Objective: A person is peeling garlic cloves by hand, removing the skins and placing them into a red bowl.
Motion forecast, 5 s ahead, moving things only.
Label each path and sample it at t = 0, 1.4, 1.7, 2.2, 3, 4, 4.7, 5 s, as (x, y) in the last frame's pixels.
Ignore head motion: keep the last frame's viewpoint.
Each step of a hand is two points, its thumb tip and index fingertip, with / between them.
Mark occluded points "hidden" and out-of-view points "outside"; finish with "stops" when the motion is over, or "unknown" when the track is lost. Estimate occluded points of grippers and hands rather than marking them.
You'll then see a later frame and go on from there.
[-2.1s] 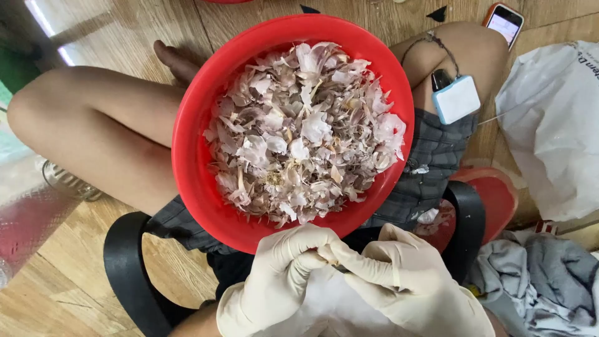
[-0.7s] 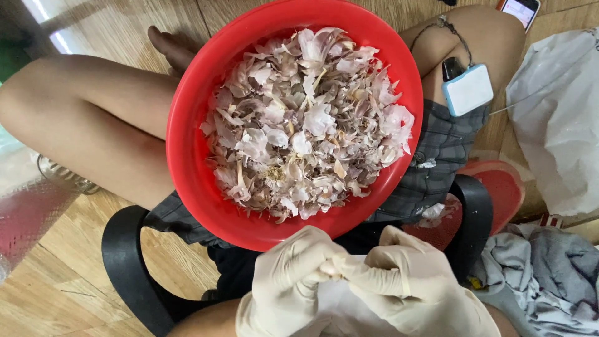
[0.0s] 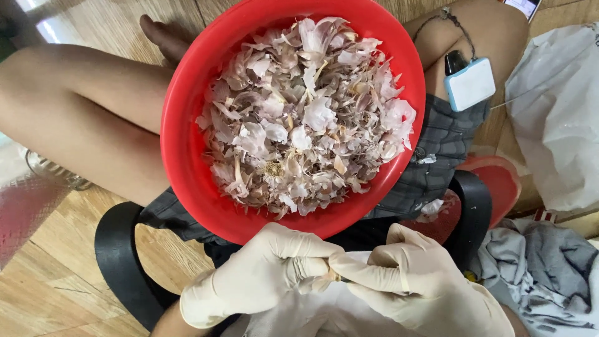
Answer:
garlic clove: (329, 276) (334, 260) (342, 261) (344, 266) (345, 263) (347, 264) (351, 250) (350, 251)
small metal knife: (345, 279) hidden hidden hidden (364, 274) (360, 271) stops
left hand: (329, 276)/(347, 266) (312, 271)/(346, 249) (338, 266)/(354, 251) (339, 273)/(351, 261) (344, 270)/(352, 258) (348, 270)/(354, 260) stops
right hand: (354, 282)/(335, 275) (344, 265)/(334, 262) (352, 275)/(347, 273) (369, 284)/(363, 275) (367, 275)/(352, 250) (371, 276)/(351, 249) (370, 279)/(359, 261) (370, 280)/(358, 262)

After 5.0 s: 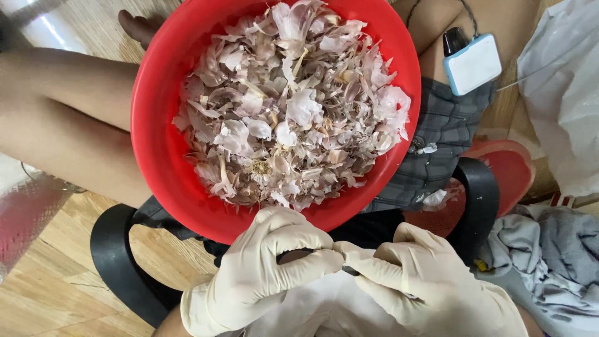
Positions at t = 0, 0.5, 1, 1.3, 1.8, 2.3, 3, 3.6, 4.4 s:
garlic clove: (337, 253) (337, 253) (333, 255) (331, 256) (330, 255) (333, 259) (326, 278) (335, 264) (334, 262)
small metal knife: (350, 270) (351, 270) (351, 269) (352, 265) (350, 262) (352, 266) (349, 276) (357, 260) (355, 271)
left hand: (332, 276)/(344, 262) (335, 274)/(344, 261) (333, 273)/(334, 248) (335, 275)/(332, 245) (327, 270)/(336, 243) (334, 275)/(345, 244) (317, 281)/(345, 273) (344, 278)/(353, 246) (338, 284)/(352, 242)
right hand: (362, 280)/(348, 263) (359, 275)/(340, 246) (359, 270)/(341, 248) (359, 271)/(345, 239) (354, 267)/(349, 226) (344, 268)/(353, 219) (349, 287)/(346, 238) (356, 264)/(355, 218) (349, 275)/(358, 222)

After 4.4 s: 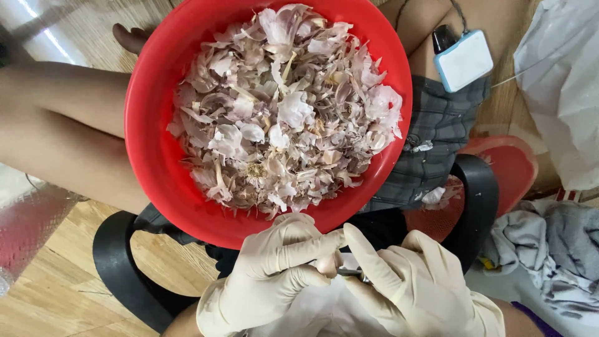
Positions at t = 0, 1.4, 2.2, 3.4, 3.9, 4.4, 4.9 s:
garlic clove: (328, 264) (328, 269) (329, 276) (326, 271) (324, 274) stops
small metal knife: (351, 272) (351, 274) (351, 274) (361, 289) (362, 300) (359, 299) (354, 295)
left hand: (332, 285)/(345, 243) (332, 278)/(344, 257) (331, 292)/(353, 265) (322, 283)/(346, 258) (316, 286)/(341, 261) (320, 284)/(337, 273) (323, 287)/(336, 271)
right hand: (346, 276)/(353, 223) (348, 281)/(347, 226) (350, 284)/(345, 234) (355, 300)/(350, 237) (342, 287)/(336, 256) (335, 274)/(335, 255) (339, 265)/(330, 249)

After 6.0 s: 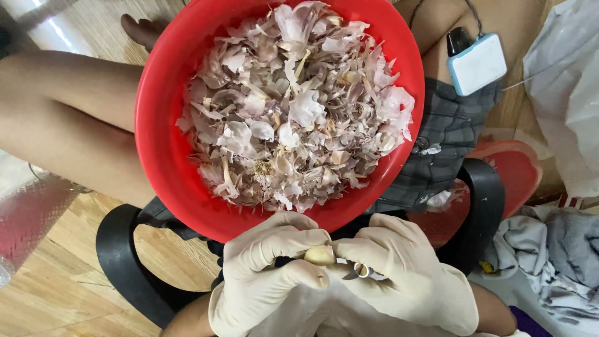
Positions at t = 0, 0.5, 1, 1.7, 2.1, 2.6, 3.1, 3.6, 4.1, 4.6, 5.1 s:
garlic clove: (320, 255) (326, 249) (328, 248) (322, 238) (323, 236) (323, 236) (330, 246) stops
small metal knife: (358, 272) (372, 267) (373, 261) (372, 266) (374, 263) (374, 261) (352, 259) (348, 254) stops
left hand: (329, 282)/(322, 242) (322, 261)/(328, 251) (317, 243)/(337, 248) (315, 255)/(320, 232) (317, 251)/(322, 233) (320, 253)/(320, 238) (319, 266)/(327, 237) (319, 260)/(326, 234) (319, 259)/(326, 235) (323, 260)/(326, 241) (323, 261)/(327, 242)
right hand: (343, 279)/(339, 248) (345, 258)/(347, 241) (343, 250)/(349, 250) (354, 264)/(344, 226) (350, 249)/(343, 226) (353, 258)/(346, 228) (352, 272)/(344, 215) (347, 266)/(343, 211) (344, 268)/(345, 212) (344, 268)/(345, 211) (344, 267)/(340, 207)

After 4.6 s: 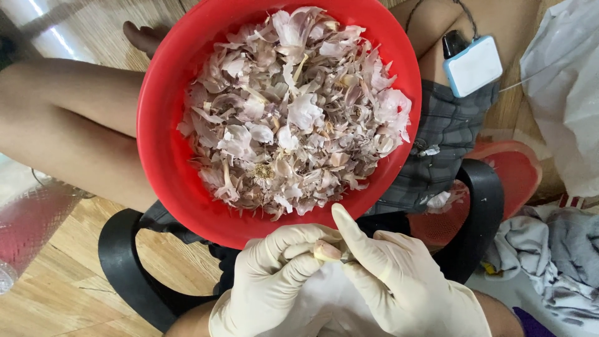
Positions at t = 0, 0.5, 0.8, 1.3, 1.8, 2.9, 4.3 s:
left hand: (324, 262)/(327, 243) (324, 262)/(328, 243) (324, 271)/(321, 244) (325, 268)/(319, 243) (327, 269)/(322, 250) (329, 269)/(326, 249) (320, 276)/(325, 248)
right hand: (345, 269)/(345, 213) (345, 268)/(340, 209) (346, 268)/(342, 214) (343, 270)/(340, 216) (339, 265)/(339, 212) (346, 268)/(342, 211) (340, 267)/(336, 229)

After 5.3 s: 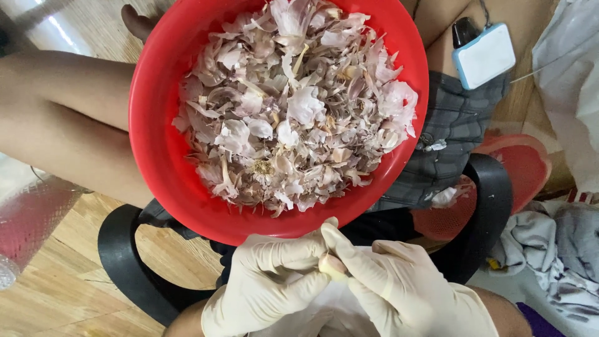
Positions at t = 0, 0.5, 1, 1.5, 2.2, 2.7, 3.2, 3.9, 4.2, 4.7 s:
left hand: (334, 272)/(339, 263) (327, 279)/(331, 247) (329, 281)/(334, 245) (325, 280)/(326, 243) (335, 276)/(338, 260) (334, 286)/(338, 255) (344, 284)/(332, 259) (342, 274)/(330, 250) (339, 271)/(330, 254) (337, 281)/(327, 256)
right hand: (348, 283)/(339, 237) (350, 288)/(335, 244) (348, 286)/(335, 243) (346, 285)/(336, 243) (351, 291)/(341, 242) (350, 291)/(338, 240) (349, 284)/(336, 230) (336, 271)/(347, 216) stops

